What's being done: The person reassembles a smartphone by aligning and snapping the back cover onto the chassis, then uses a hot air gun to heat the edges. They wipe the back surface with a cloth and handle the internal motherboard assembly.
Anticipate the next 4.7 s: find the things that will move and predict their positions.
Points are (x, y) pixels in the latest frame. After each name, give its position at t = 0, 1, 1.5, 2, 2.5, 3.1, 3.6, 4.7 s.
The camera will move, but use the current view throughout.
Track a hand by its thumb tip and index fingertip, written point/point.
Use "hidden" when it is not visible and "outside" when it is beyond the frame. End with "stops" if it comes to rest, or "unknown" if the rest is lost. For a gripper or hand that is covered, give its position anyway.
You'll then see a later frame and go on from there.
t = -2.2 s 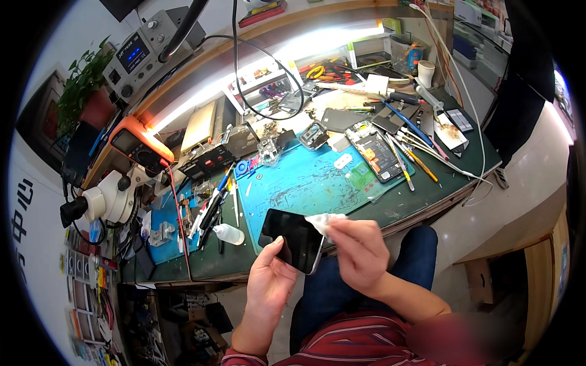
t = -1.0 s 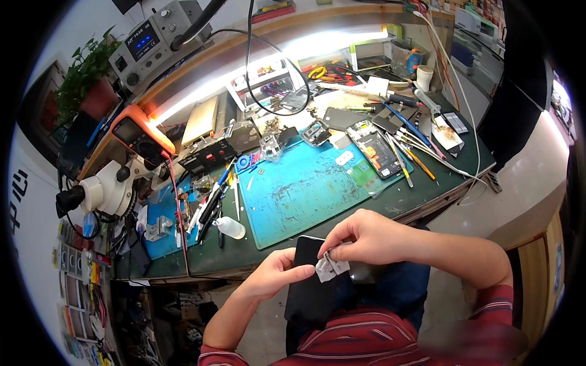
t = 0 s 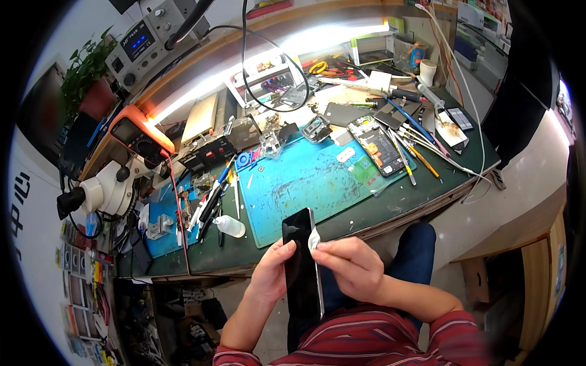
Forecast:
black smartphone with open back: (302, 264) (296, 241) (301, 241) (300, 242) (300, 233) (298, 230) (295, 228) (299, 241)
small white wiping cloth: (314, 242) (324, 258) (323, 249) (336, 243) (325, 224) (315, 252) (325, 242) (342, 184)
left hand: (289, 242)/(307, 233) (273, 226)/(289, 221) (280, 225)/(297, 222) (282, 225)/(292, 223) (282, 223)/(287, 219) (275, 221)/(284, 221) (279, 218)/(284, 217) (283, 227)/(288, 221)
right hand: (328, 262)/(317, 251) (332, 276)/(333, 254) (334, 273)/(339, 259) (354, 256)/(357, 242) (345, 246)/(343, 237) (333, 265)/(329, 262) (344, 260)/(339, 250) (364, 193)/(358, 180)

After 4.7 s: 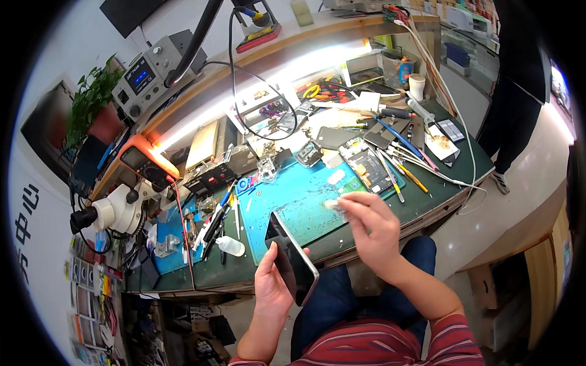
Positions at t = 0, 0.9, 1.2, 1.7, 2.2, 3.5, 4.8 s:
black smartphone with open back: (292, 259) (285, 255) (284, 255) (321, 262) (314, 218) (301, 222) (301, 223)
small white wiping cloth: (333, 205) (303, 270) (398, 197) (397, 138) stops
left hand: (276, 246)/(281, 241) (268, 242)/(279, 237) (259, 244)/(268, 237) (320, 271)/(326, 268) (262, 261)/(221, 248) (279, 235)/(280, 226) (276, 239)/(279, 234)
right hand: (349, 213)/(342, 202) (327, 281)/(309, 273) (406, 198)/(398, 187) (358, 216)/(347, 223) (321, 207)/(312, 202) (312, 197)/(308, 195) (317, 206)/(308, 200)

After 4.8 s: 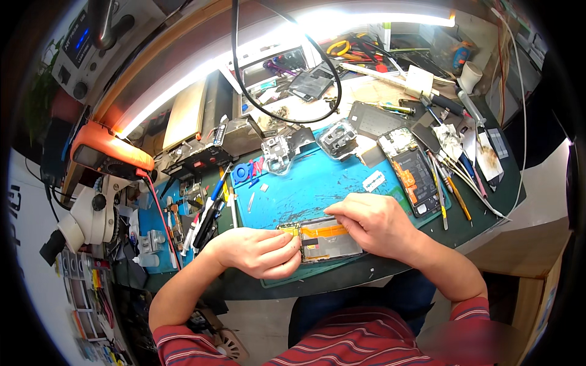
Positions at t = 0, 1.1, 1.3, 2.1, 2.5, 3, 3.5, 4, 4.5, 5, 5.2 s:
left hand: (288, 255)/(293, 251) (296, 250)/(300, 245) (290, 255)/(290, 241) (301, 281)/(300, 250) stops
right hand: (345, 219)/(334, 212) (320, 251)/(317, 239) (324, 250)/(315, 241) (332, 254)/(314, 241) stops

